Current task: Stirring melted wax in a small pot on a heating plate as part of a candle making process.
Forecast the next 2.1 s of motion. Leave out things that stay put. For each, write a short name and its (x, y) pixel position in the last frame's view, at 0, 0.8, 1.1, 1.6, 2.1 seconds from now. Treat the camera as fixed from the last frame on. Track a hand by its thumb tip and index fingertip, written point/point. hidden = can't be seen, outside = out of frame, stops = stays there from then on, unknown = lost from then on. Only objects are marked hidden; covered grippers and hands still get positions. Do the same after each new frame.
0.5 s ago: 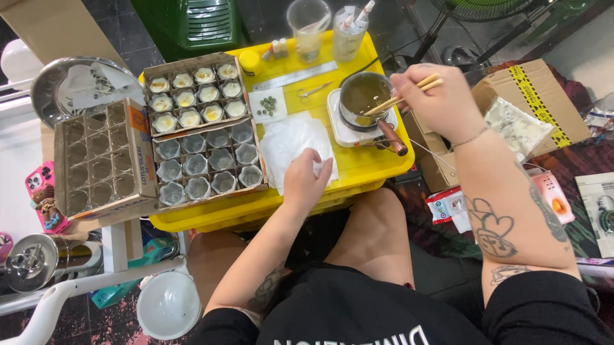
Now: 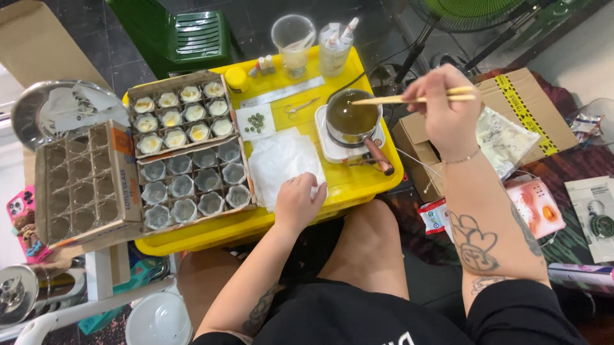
pair of wooden chopsticks: (413, 99) (400, 101) (398, 109) (415, 108) (420, 103)
right hand: (428, 74)/(415, 94) (408, 79)/(399, 101) (424, 96)/(412, 102) (470, 98)/(449, 103) (479, 90)/(455, 97)

